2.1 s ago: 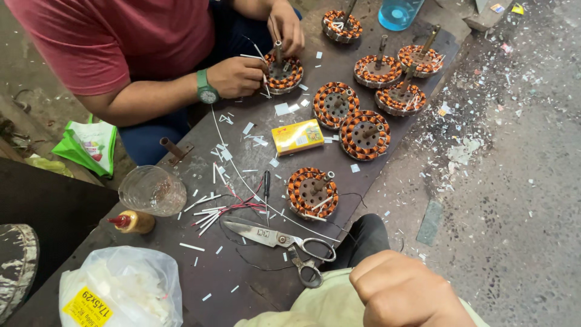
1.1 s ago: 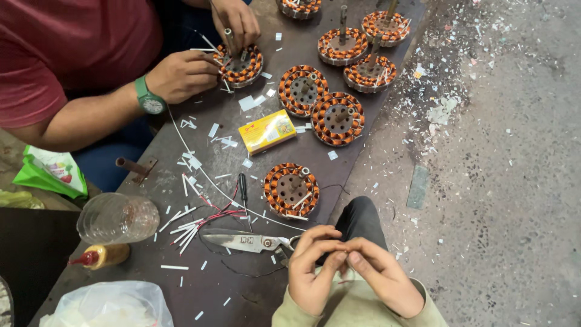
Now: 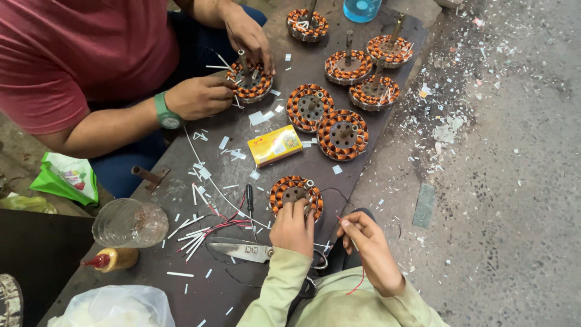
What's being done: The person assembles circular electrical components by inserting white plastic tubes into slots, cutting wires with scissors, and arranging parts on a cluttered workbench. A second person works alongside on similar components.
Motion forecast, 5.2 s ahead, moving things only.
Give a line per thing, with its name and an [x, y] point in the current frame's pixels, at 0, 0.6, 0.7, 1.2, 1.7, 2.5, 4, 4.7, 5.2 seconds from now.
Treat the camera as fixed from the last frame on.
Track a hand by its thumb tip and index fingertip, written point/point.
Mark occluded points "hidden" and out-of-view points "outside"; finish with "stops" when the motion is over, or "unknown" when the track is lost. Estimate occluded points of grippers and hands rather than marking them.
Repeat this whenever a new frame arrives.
thin red lead wire: [360, 271] [362, 269] [361, 271] [355, 278] [353, 274] [314, 239] [352, 239] [298, 237] [298, 237]
left hand: [313, 212]/[307, 204] [314, 226]/[305, 215] [313, 222]/[305, 210] [303, 227]/[302, 219] [306, 227]/[304, 221] [302, 244]/[304, 233] [287, 242]/[289, 237] [290, 241]/[288, 236] [291, 240]/[294, 239]
right hand: [346, 224]/[341, 224] [348, 223]/[342, 221] [346, 225]/[340, 222] [327, 232]/[324, 231] [322, 226]/[319, 224] [313, 236]/[312, 233] [301, 241]/[295, 234] stops

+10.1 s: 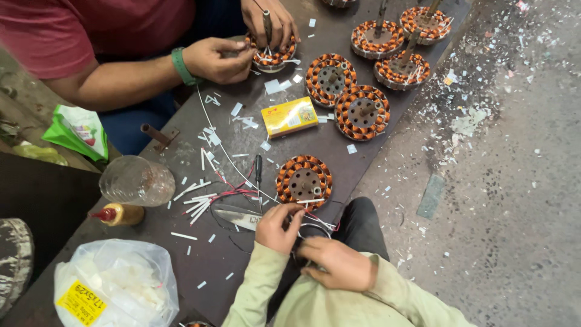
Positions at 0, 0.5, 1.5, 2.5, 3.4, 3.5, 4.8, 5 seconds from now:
large metal scissors: [254, 222] [260, 239] [296, 258] [347, 233] [363, 252] [363, 251] [356, 247] [355, 249]
thin red lead wire: [322, 223] [327, 206] [343, 210] stops
left hand: [302, 214]/[299, 209] [304, 210]/[301, 208] [275, 211]/[270, 195] [212, 223]/[203, 208] [303, 207]/[298, 197] [303, 205]/[299, 197] [301, 212]/[304, 209] [300, 212]/[303, 209]
right hand: [307, 271]/[303, 253] [319, 257]/[308, 229] [328, 281]/[326, 266] [341, 289]/[339, 264] [371, 289]/[384, 284] [371, 287]/[385, 283] [358, 286]/[380, 272] [358, 287]/[380, 275]

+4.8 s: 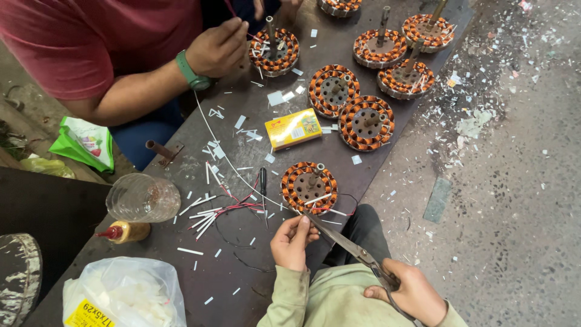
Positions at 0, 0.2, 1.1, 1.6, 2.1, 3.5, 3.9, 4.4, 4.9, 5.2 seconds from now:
large metal scissors: [361, 254] [360, 256] [257, 244] stops
thin red lead wire: [349, 215] [349, 215] [349, 215] [344, 211] [345, 205] [329, 204] [329, 205] [323, 202] stops
white insulating tube: [338, 213] [338, 213] [338, 213] [342, 209] [350, 209] [332, 204] [332, 206] [341, 202] [341, 200] [335, 202]
left hand: [304, 220]/[307, 217] [303, 220]/[306, 217] [310, 206]/[307, 199] [317, 206]/[312, 203] [310, 201]/[310, 197] [323, 207]/[321, 200] stops
right hand: [365, 294]/[387, 278] [364, 294]/[387, 282] [301, 267]/[299, 258] [339, 215]/[341, 205] [346, 213]/[347, 205] [333, 208]/[332, 200] [334, 206]/[337, 200] [339, 208]/[345, 201] [341, 204]/[347, 201] [341, 203]/[348, 204]

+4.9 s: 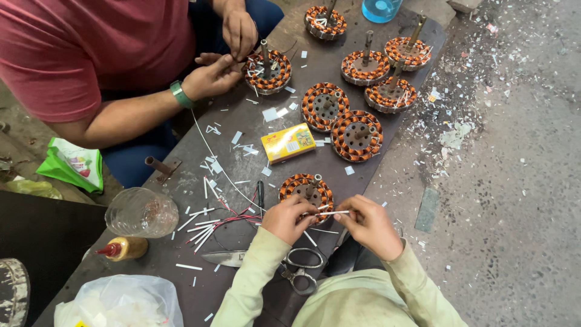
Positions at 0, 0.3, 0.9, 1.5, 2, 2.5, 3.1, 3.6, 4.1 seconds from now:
copper-wound fan stator: [306, 197] [306, 197] [303, 193] [286, 191] [316, 193] [305, 193] stops
white insulating tube: [335, 213] [330, 215] [334, 209] [324, 180] [350, 206] [335, 204] [330, 207] stops
left hand: [314, 220]/[315, 211] [316, 219]/[315, 212] [319, 216]/[315, 209] [307, 202]/[302, 197] [334, 218]/[329, 211] [324, 210]/[320, 208] [326, 213]/[320, 207] [321, 217]/[318, 209] [322, 218]/[318, 213]
right hand: [336, 216]/[341, 213] [336, 215]/[342, 216] [340, 214]/[340, 208] [312, 171]/[312, 166] [358, 210]/[358, 206] [341, 206]/[337, 200] [334, 205]/[339, 201] [336, 207]/[349, 208] [340, 209]/[350, 210]

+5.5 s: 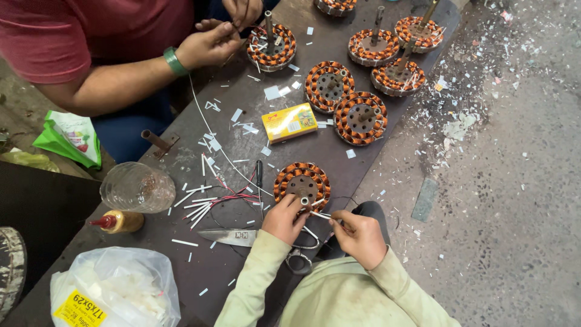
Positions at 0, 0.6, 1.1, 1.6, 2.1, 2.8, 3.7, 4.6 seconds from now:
thin red lead wire: [338, 223] [342, 236] [342, 236] [319, 220] [316, 222] [320, 217] stops
white insulating tube: [321, 215] [319, 218] [319, 218] [309, 213] [315, 212] stops
right hand: [332, 223]/[333, 218] [338, 198]/[335, 207] [333, 213]/[336, 204] [317, 222]/[319, 216] [313, 230]/[314, 225] [316, 222]/[319, 216] stops

